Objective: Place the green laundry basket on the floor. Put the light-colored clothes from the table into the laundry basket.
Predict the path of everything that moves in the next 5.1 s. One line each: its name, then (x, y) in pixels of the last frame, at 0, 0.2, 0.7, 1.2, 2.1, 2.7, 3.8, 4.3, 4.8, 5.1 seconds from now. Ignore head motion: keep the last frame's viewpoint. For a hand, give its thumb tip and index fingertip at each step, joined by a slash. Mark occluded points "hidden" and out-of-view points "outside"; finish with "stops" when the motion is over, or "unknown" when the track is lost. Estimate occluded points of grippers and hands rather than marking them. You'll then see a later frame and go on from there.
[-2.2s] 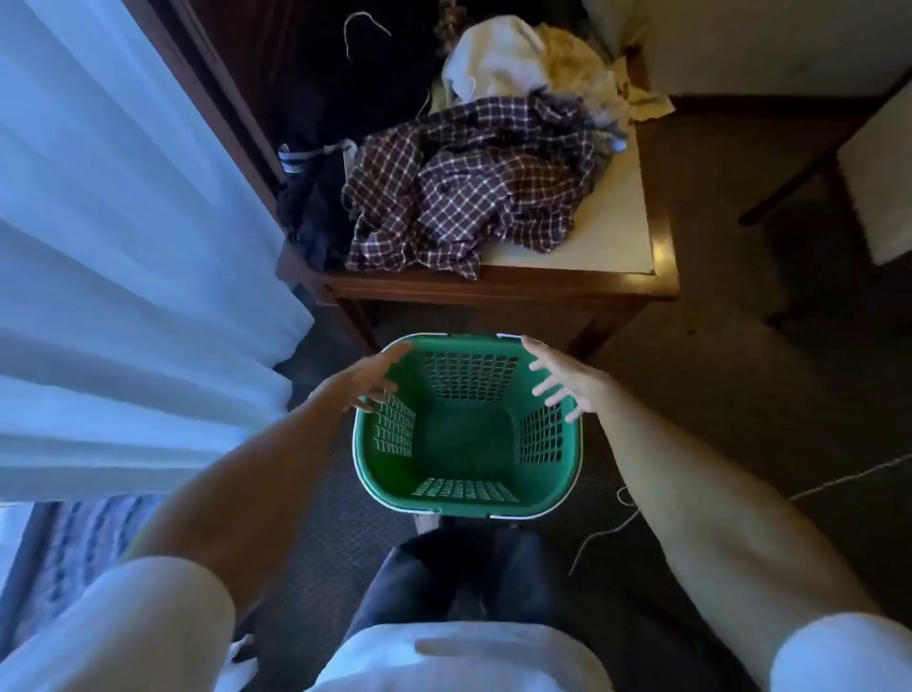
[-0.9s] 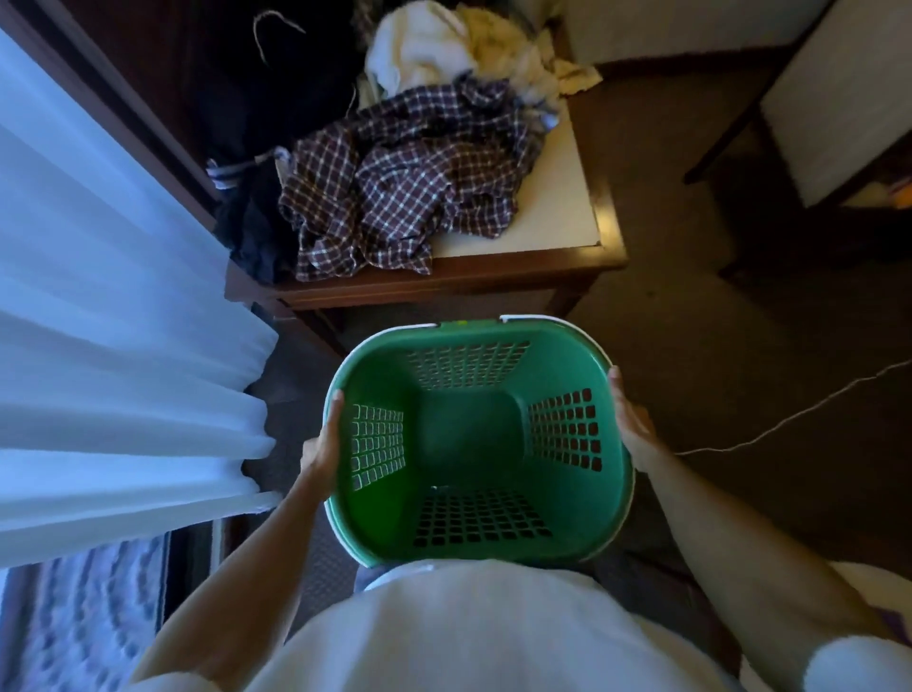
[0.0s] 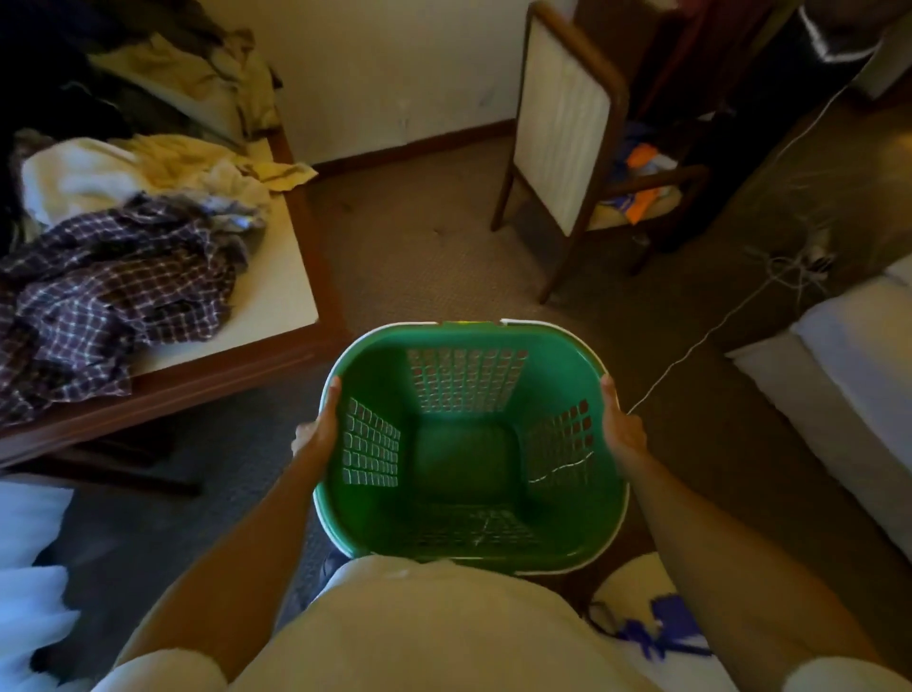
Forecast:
green laundry basket: (470, 445) (503, 387) (488, 159) outside (387, 70) outside stops
maroon checked shirt: (107, 300) (107, 300) (107, 300) (107, 300) (107, 300) (107, 300) (107, 300) (150, 324) (174, 301) (179, 334)
white and light blue plaid shirt: (228, 200) (228, 200) (228, 200) (228, 200) (228, 200) (228, 200) (228, 200) (126, 195) (216, 216) (212, 228)
left hand: (330, 381)/(338, 432) (363, 354)/(358, 400) (379, 195)/(373, 258) (336, 67)/(336, 122) (322, 98)/(324, 135) (319, 64)/(315, 88) (159, 209)/(122, 236) (222, 245)/(200, 264) (168, 202)/(100, 227) (192, 245)/(161, 282)
right hand: (608, 375)/(605, 422) (621, 323)/(619, 368) (586, 154)/(602, 205) (505, 36)/(511, 84) (434, 70)/(443, 104) (390, 44)/(405, 54) (223, 213)/(166, 217) (77, 155)/(46, 159) (216, 220)/(154, 234) (202, 225)/(155, 239)

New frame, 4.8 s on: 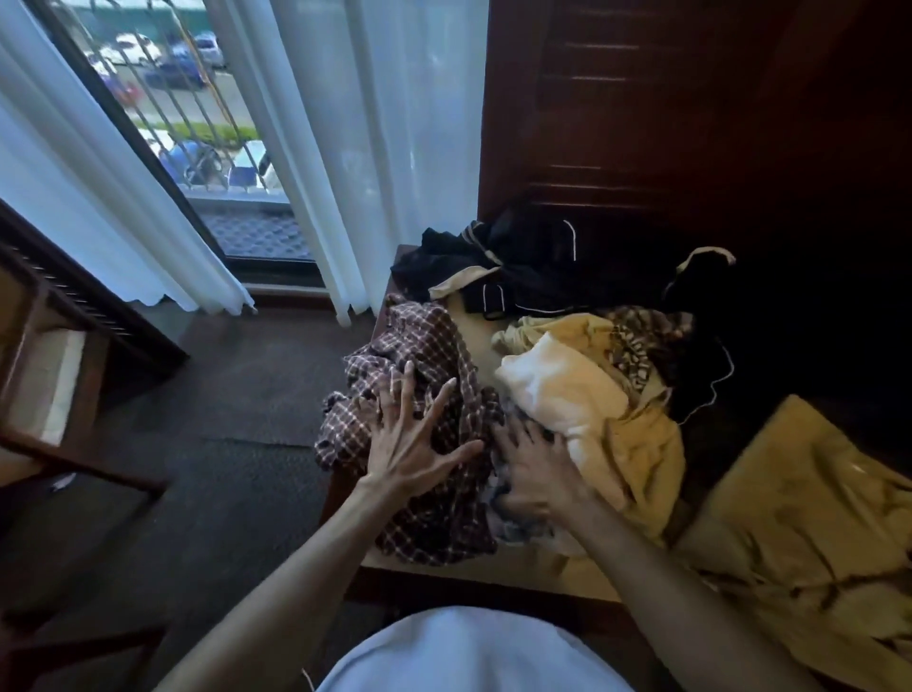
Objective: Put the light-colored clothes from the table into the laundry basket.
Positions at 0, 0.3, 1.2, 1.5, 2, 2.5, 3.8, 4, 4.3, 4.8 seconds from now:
maroon checked shirt: (410, 421) (414, 416) (432, 389) (488, 376) (875, 657) outside outside outside outside hidden
white and light blue plaid shirt: (513, 492) (516, 481) (576, 351) (625, 319) hidden hidden outside outside outside hidden
left hand: (479, 444)/(451, 377) (469, 454)/(448, 415) (445, 325)/(434, 326) (532, 284)/(514, 283) outside unknown
right hand: (495, 490)/(498, 421) (510, 473)/(514, 421) (589, 265)/(587, 286) (667, 230)/(668, 252) unknown

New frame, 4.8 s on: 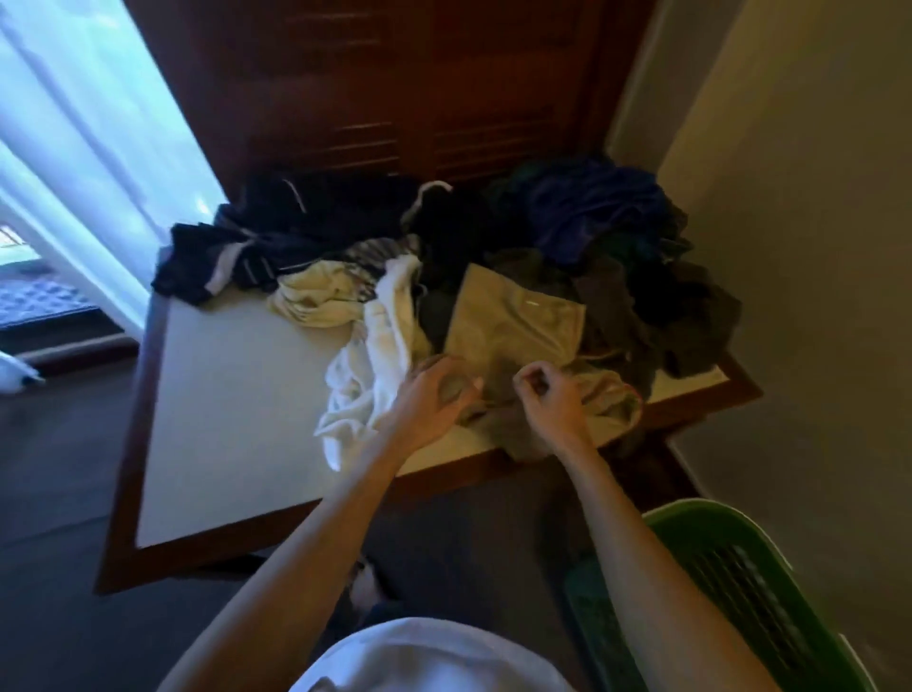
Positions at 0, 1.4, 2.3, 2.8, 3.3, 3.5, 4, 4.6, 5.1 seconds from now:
white garment: (368, 364) (216, 382) (211, 378) (158, 375) (191, 381) (172, 378) (224, 342) (622, 423) (838, 522)
pale yellow garment: (322, 293) (301, 268) (314, 329) (299, 328) (306, 339) (297, 330) (326, 349) (846, 575) (809, 690)
left hand: (476, 386)/(467, 370) (235, 357)/(235, 356) (286, 358)/(278, 356) (212, 353)/(213, 333) (265, 375)/(250, 382) (234, 359)/(225, 372) (301, 324)/(300, 329) (708, 430)/(685, 411) outside/(890, 518)
right hand: (514, 380)/(515, 383) (362, 253)/(354, 227) (307, 360)/(330, 363) (301, 383)/(300, 339) (291, 371)/(313, 366) (292, 336)/(313, 343) (329, 299)/(342, 327) outside/(886, 572) outside

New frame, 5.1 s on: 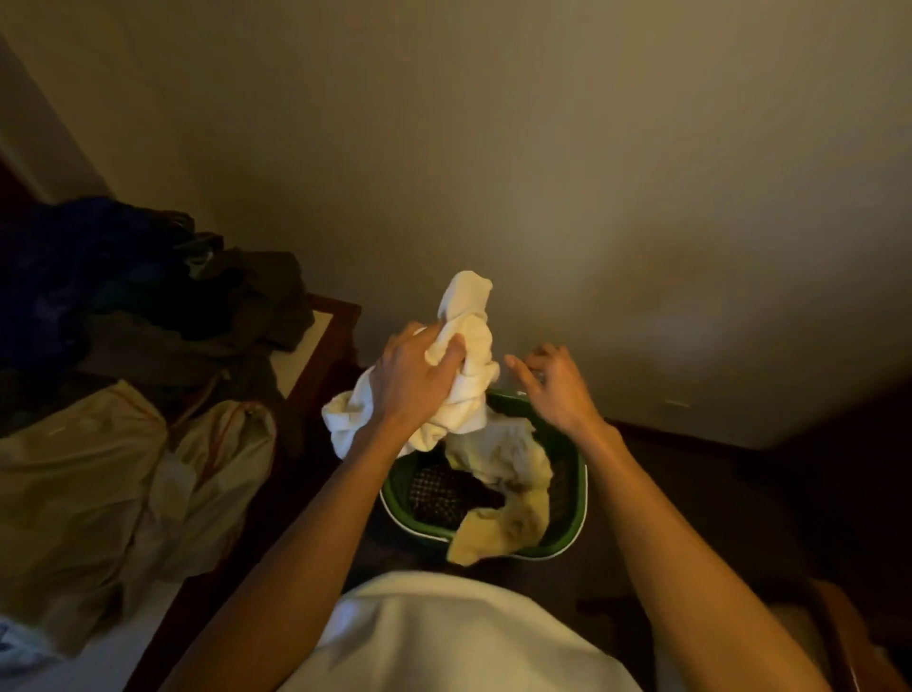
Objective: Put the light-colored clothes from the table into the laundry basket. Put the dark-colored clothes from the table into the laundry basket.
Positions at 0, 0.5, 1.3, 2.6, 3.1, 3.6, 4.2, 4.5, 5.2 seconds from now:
white garment: (428, 378) (458, 487) stops
pale yellow garment: (502, 485) (495, 517) stops
left hand: (457, 339)/(451, 345) (470, 374)/(462, 382) outside outside outside outside outside outside outside
right hand: (509, 354)/(519, 391) (514, 359)/(528, 397) outside outside outside outside outside outside outside

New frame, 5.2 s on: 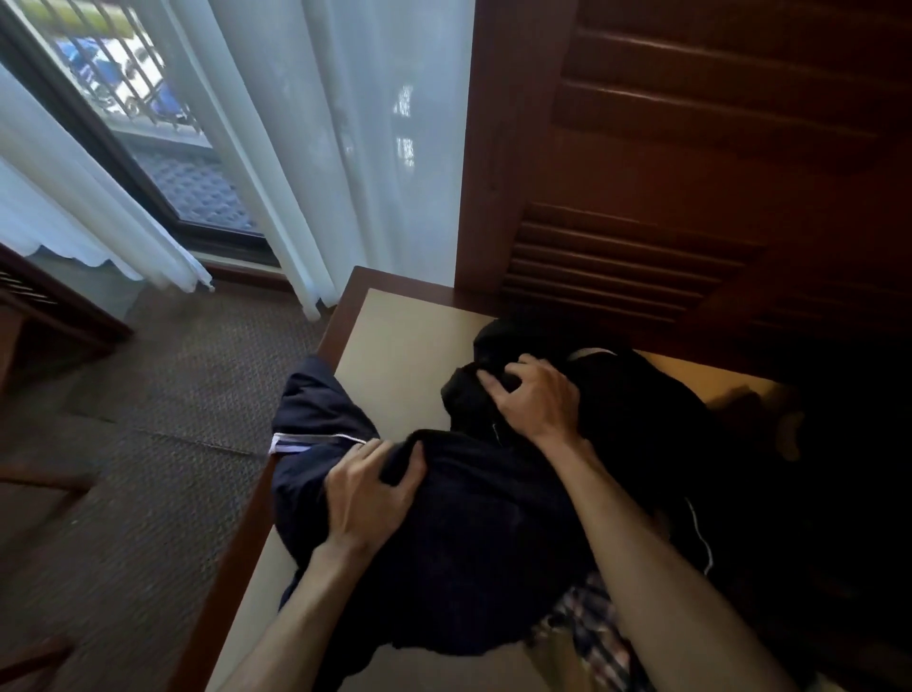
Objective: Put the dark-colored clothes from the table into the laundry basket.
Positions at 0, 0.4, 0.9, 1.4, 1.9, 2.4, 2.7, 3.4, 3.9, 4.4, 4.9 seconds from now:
navy garment with white stripes: (428, 528) (394, 510) outside outside outside outside outside outside outside stops
black garment with white piping: (584, 399) (616, 382) outside hidden hidden outside outside outside stops
left hand: (414, 443)/(403, 467) (394, 461)/(367, 510) outside unknown
right hand: (482, 370)/(502, 382) (603, 372)/(639, 369) unknown

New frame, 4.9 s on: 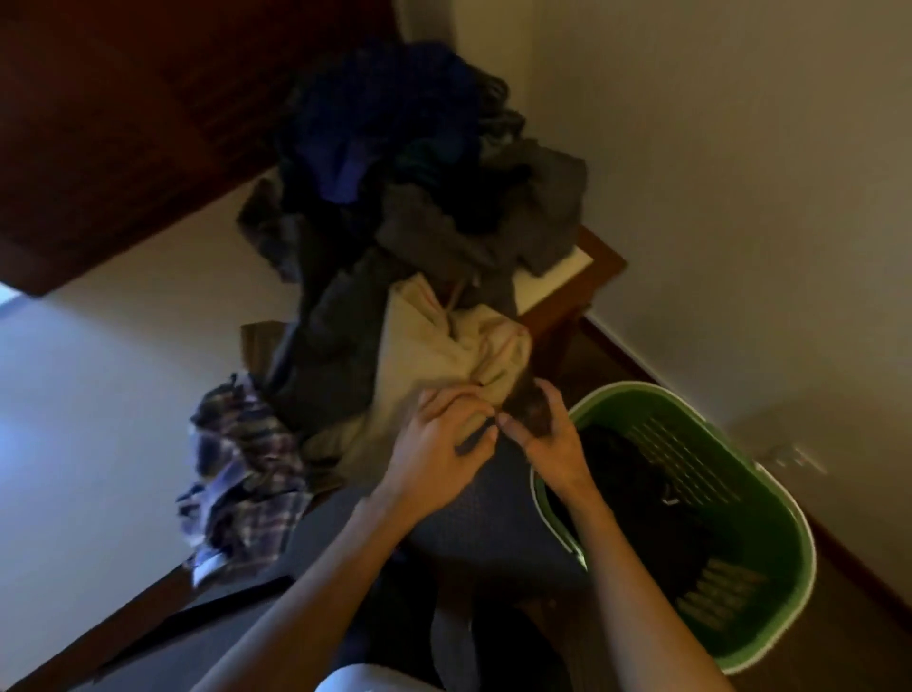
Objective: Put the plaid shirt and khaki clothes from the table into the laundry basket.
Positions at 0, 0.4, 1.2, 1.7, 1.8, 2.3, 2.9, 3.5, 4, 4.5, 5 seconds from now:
purple plaid shirt: (242, 478) (242, 478) (112, 480) (178, 518) (184, 522) (131, 527) (141, 540) (76, 491) outside (239, 366) (540, 401)
khaki garment with red trim: (435, 364) (334, 344) (120, 353) (136, 360) (97, 362) (128, 380) (139, 403) (50, 388) outside (305, 446) (787, 558)
left hand: (493, 431)/(490, 409) (267, 408)/(253, 367) outside (45, 421)/(31, 419) (50, 430)/(22, 428) (19, 426)/(3, 402) (31, 426)/(35, 441) outside outside (3, 241)/(27, 313) (661, 320)/(594, 362)
right hand: (497, 422)/(525, 386) (280, 387)/(345, 323) (138, 400)/(154, 361) (101, 446)/(76, 401) (41, 426)/(12, 367) (17, 415)/(57, 379) (64, 456)/(71, 414) outside/(11, 346) outside (271, 263)/(296, 330) outside

